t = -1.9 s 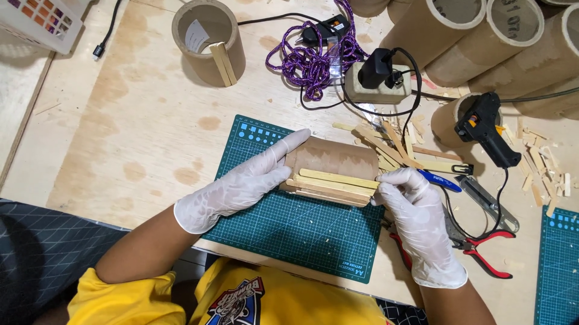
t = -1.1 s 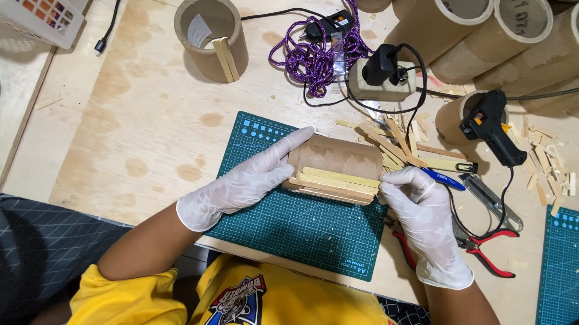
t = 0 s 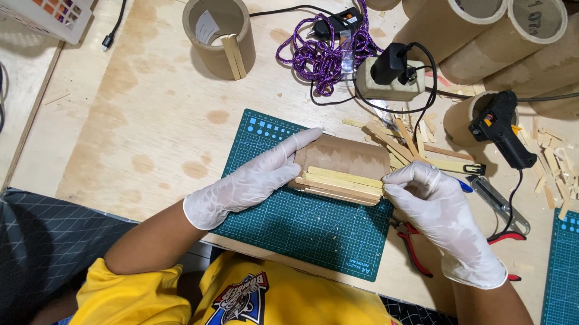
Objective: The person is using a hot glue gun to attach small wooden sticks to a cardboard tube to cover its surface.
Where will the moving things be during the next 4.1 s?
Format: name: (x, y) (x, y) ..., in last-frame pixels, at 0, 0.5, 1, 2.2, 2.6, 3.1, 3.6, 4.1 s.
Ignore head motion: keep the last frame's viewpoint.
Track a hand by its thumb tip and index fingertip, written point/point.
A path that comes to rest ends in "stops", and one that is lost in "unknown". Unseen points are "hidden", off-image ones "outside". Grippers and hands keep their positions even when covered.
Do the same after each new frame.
blue-handled cutters: (452, 181) (452, 181) (452, 181) (452, 181) (452, 181) (452, 181) (445, 181) (438, 181)
left hand: (299, 167)/(319, 132) (298, 169)/(322, 166) (300, 167)/(318, 165) (332, 173)/(327, 129) (335, 187)/(327, 131) (334, 188)/(329, 139) (333, 182)/(333, 146) (338, 189)/(337, 160)
right hand: (388, 186)/(387, 185) (388, 187)/(386, 187) (386, 189)/(386, 185) (363, 190)/(398, 136) (366, 187)/(405, 134) (357, 189)/(397, 136) (432, 194)/(439, 168) (428, 201)/(441, 196)

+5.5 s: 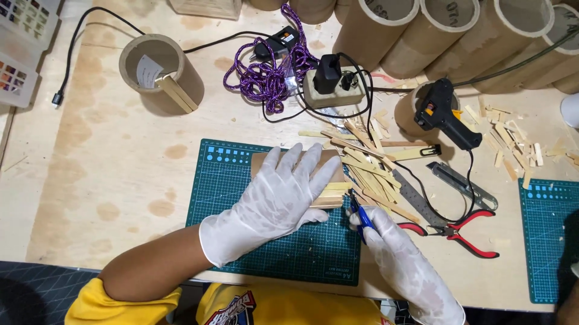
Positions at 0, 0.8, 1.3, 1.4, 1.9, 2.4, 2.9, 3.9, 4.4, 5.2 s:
blue-handled cutters: (361, 215) (357, 213) (355, 206) (358, 207) (356, 207) (355, 204) (357, 205) (352, 201) (351, 199) (354, 204)
left hand: (326, 220)/(336, 158) (322, 220)/(337, 186) (328, 209)/(339, 187) (330, 211)/(340, 188) (328, 208)/(335, 192) (327, 207)/(332, 192) (328, 211)/(334, 195) (325, 210)/(336, 190) (325, 212)/(339, 188) (320, 216)/(342, 193)
right hand: (376, 237)/(364, 213) (362, 224)/(356, 213) (387, 221)/(355, 204) (380, 230)/(355, 207) (357, 218)/(353, 206) (353, 219)/(360, 199) (353, 210)/(356, 205) (357, 211)/(358, 203) (357, 200)/(351, 217) (361, 223)/(354, 204)

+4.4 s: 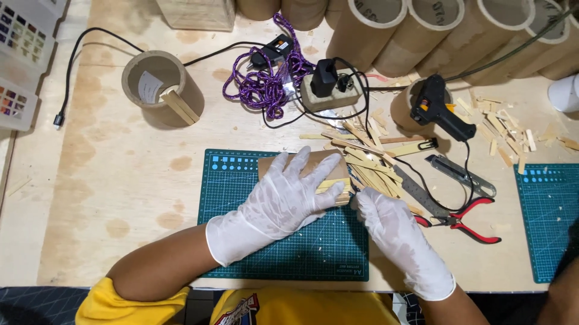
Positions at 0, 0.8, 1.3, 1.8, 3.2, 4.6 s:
blue-handled cutters: (356, 196) (366, 201) (358, 201) (378, 197) hidden (387, 220)
black hot glue gun: (440, 107) (440, 107) (440, 107) (440, 107) (440, 107) (443, 124)
pale yellow wooden stick: (329, 182) (328, 183) (327, 184) (327, 182) (313, 187) (313, 187)
left hand: (332, 211)/(346, 186) (328, 215)/(348, 190) (328, 215)/(349, 190) (327, 215)/(349, 192) (297, 188)/(307, 175) (279, 129)/(279, 107)
right hand: (363, 196)/(358, 213) (368, 219)/(360, 201) (359, 222)/(355, 204) (380, 210)/(377, 196) (390, 155)/(385, 144) (466, 160)/(444, 132)

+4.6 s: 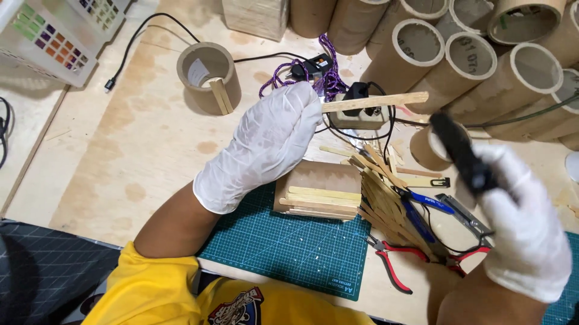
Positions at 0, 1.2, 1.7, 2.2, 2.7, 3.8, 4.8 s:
cardboard tube partly covered with sticks: (319, 190) (319, 190) (319, 190) (319, 190) (317, 176) stops
black hot glue gun: (463, 155) (436, 183) (440, 186) (486, 184) (486, 239) (462, 217) (427, 181)
tan wooden stick: (373, 101) (375, 108) (378, 124) (347, 214) (350, 165) stops
left hand: (313, 125)/(319, 104) (315, 113)/(319, 109) (313, 132)/(321, 111) (322, 181)/(307, 187) (317, 141)/(320, 158) (316, 133)/(329, 148) (322, 137)/(313, 154)
right hand: (479, 191)/(463, 162) (416, 208)/(411, 194) (420, 215)/(421, 194) (448, 210)/(454, 160) (467, 223)/(439, 209) (467, 247)/(425, 241) (421, 205)/(413, 179)

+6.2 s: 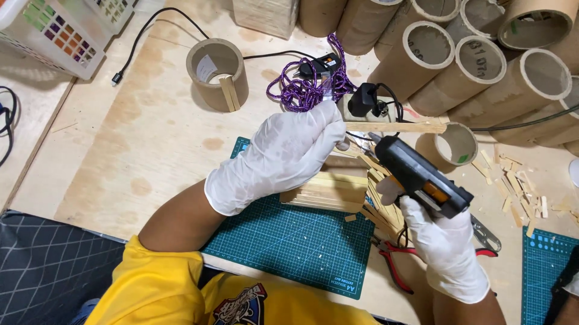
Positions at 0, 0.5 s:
right hand: (406, 200)/(418, 171) (401, 200)/(394, 178)

